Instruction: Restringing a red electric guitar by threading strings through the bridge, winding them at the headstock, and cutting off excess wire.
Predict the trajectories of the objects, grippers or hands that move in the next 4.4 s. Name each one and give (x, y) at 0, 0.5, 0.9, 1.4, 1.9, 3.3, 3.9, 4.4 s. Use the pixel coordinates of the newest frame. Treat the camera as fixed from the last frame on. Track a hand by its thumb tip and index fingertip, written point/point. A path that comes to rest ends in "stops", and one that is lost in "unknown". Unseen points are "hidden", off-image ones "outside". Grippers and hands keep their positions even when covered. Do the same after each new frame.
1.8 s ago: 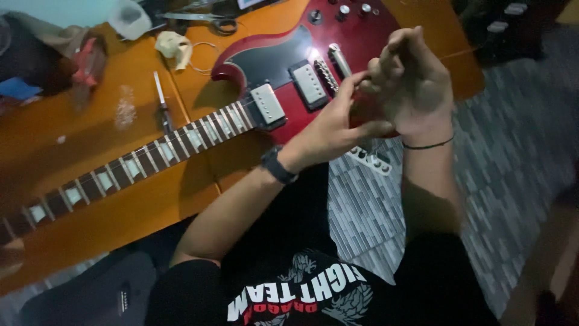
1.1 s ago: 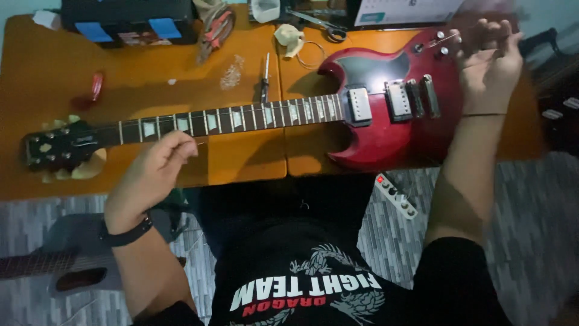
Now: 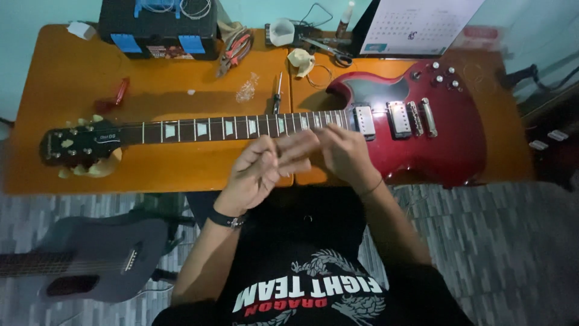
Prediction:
thin metal guitar string: hidden (296, 157) (300, 167) (279, 161) (300, 169) (297, 175) (286, 177) (288, 172)
left hand: (271, 151)/(277, 166) (295, 162)/(296, 152) (295, 169)/(302, 173) (264, 157)/(271, 156) (290, 172)/(296, 177) (296, 182)/(298, 179) (276, 177)/(282, 177) (286, 182)/(288, 188)
right hand: (312, 144)/(310, 135) (300, 169)/(300, 171) (310, 155)/(314, 156) (298, 172)/(286, 165) (314, 144)/(315, 144) (305, 175)/(318, 177) (296, 170)/(296, 181) (291, 161)/(294, 170)

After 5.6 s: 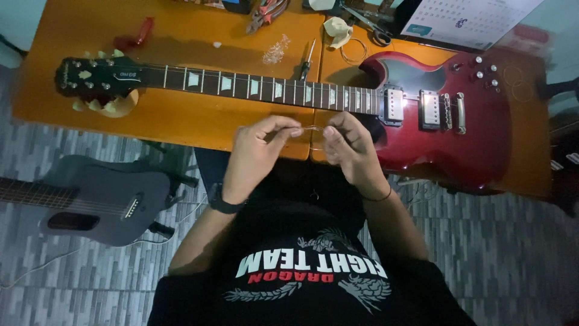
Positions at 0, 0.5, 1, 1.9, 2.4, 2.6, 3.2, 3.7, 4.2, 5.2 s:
thin metal guitar string: (310, 136) (309, 137) (307, 142) (305, 167) (302, 171) (305, 177) (291, 150) (297, 142) stops
left hand: (292, 127)/(299, 125) (308, 152)/(301, 146) (301, 138)/(299, 127) (302, 174)/(301, 159) (295, 171)/(298, 169) (303, 172)/(304, 172) (283, 138)/(284, 130) (289, 146)/(287, 149) (295, 139)/(283, 145) (293, 156)/(294, 150)
right hand: (330, 127)/(323, 132) (321, 126)/(318, 131) (319, 133)/(313, 136) (312, 148)/(309, 150) (297, 165)/(303, 167) (300, 160)/(305, 170) (306, 149)/(296, 153) (309, 131)/(304, 130) (309, 136)/(300, 134) (307, 134)/(301, 137)

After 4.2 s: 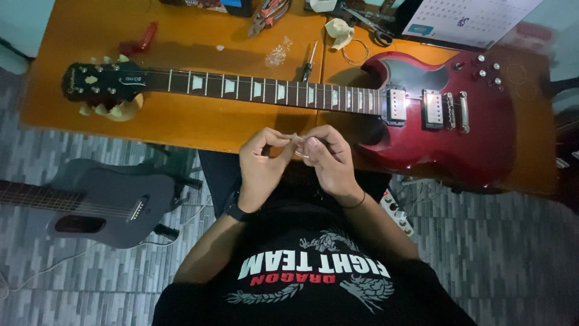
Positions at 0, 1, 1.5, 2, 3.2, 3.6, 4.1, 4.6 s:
thin metal guitar string: (299, 147) (301, 147) (298, 142) (296, 133) (301, 134) (295, 126) (298, 131) (276, 127)
left hand: (299, 140)/(287, 146) (297, 157)/(298, 151) (279, 151)/(280, 157) (270, 130)/(279, 134) (280, 127)/(284, 131) (268, 123)/(271, 129) (284, 133)/(286, 143) (266, 116)/(266, 112)
right hand: (312, 136)/(303, 135) (311, 135)/(304, 138) (312, 134)/(307, 132) (305, 133)/(300, 129) (319, 138)/(311, 127) (307, 132)/(300, 119) (322, 127)/(313, 126) (282, 131)/(281, 127)

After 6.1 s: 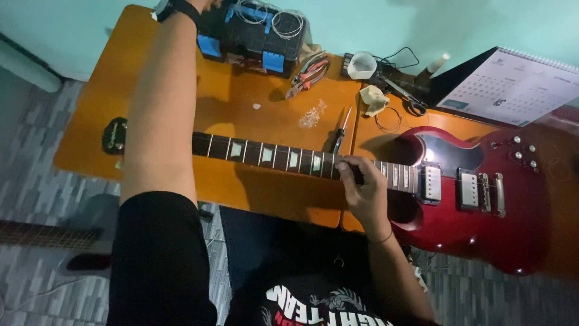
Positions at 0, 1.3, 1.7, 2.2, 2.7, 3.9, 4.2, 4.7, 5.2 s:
red string winder: (184, 97) (184, 97) (184, 97) (184, 97) (184, 97) (157, 96) (154, 103) (162, 111) (170, 113)
left hand: (230, 11)/(229, 9) (237, 164)/(225, 146) (241, 167)/(228, 152) (199, 167)/(184, 167) (209, 156)/(207, 170) (204, 159)/(200, 161) (200, 164)/(197, 159) (192, 156)/(196, 165) (191, 154)/(195, 167)
right hand: (341, 164)/(337, 163) (357, 185)/(360, 171) (350, 191)/(358, 172) (313, 165)/(309, 155) (207, 86)/(189, 80) (165, 78)/(151, 81) (152, 85)/(146, 89) (158, 94)/(159, 100) (174, 103)/(174, 108)

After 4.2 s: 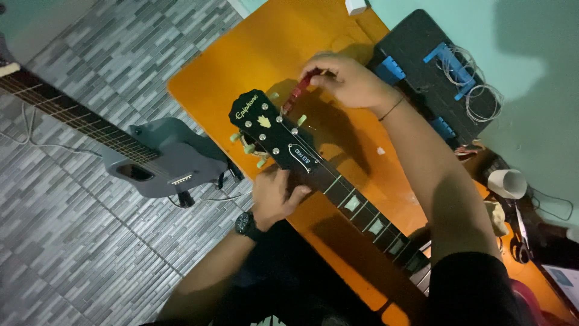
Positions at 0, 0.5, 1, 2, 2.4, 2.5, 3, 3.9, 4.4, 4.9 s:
red string winder: (297, 94) (299, 107) (300, 109) (293, 98) (294, 106) (299, 107) (292, 102) (300, 107) (293, 102) (287, 92)
left hand: (306, 190)/(297, 170) (298, 170)/(294, 177) (299, 168)/(291, 177) (298, 168)/(291, 179) (300, 168)/(291, 180) (301, 169)/(292, 181) (300, 168)/(289, 182) (301, 166)/(292, 180) (305, 169)/(295, 183) (306, 171)/(303, 179)
right hand: (311, 80)/(301, 77) (311, 93)/(305, 96) (314, 105)/(308, 106) (298, 81)/(300, 89) (307, 101)/(301, 103) (312, 96)/(309, 103) (304, 97)/(296, 98) (310, 98)/(306, 101) (294, 88)/(294, 94) (289, 74)/(286, 77)

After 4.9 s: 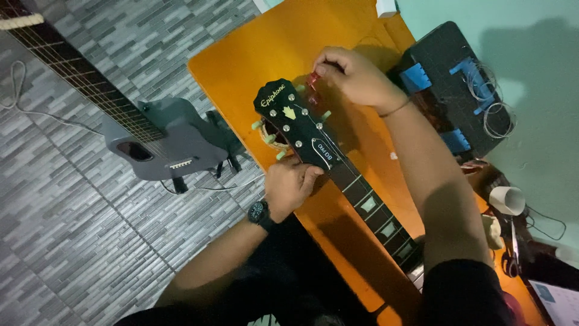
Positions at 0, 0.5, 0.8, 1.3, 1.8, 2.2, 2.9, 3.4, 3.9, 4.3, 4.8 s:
red string winder: (312, 88) (321, 94) (315, 95) (311, 87) (325, 101) (318, 103) (330, 107) (320, 102) (314, 95) (326, 96) (319, 102)
left hand: (321, 169)/(316, 177) (320, 169)/(318, 176) (322, 169)/(315, 176) (322, 170)/(308, 183) (322, 170)/(315, 180) (322, 168)/(307, 185) (323, 171)/(309, 183) (321, 170)/(321, 175) (321, 171)/(308, 186) stops
right hand: (318, 69)/(314, 72) (328, 80)/(328, 89) (316, 81)/(313, 83) (312, 68)/(310, 66) (337, 89)/(336, 94) (325, 101)/(321, 100) (345, 98)/(341, 99) (329, 101)/(336, 106) (315, 78)/(314, 79) (335, 79)/(332, 85) (330, 103)/(331, 105)

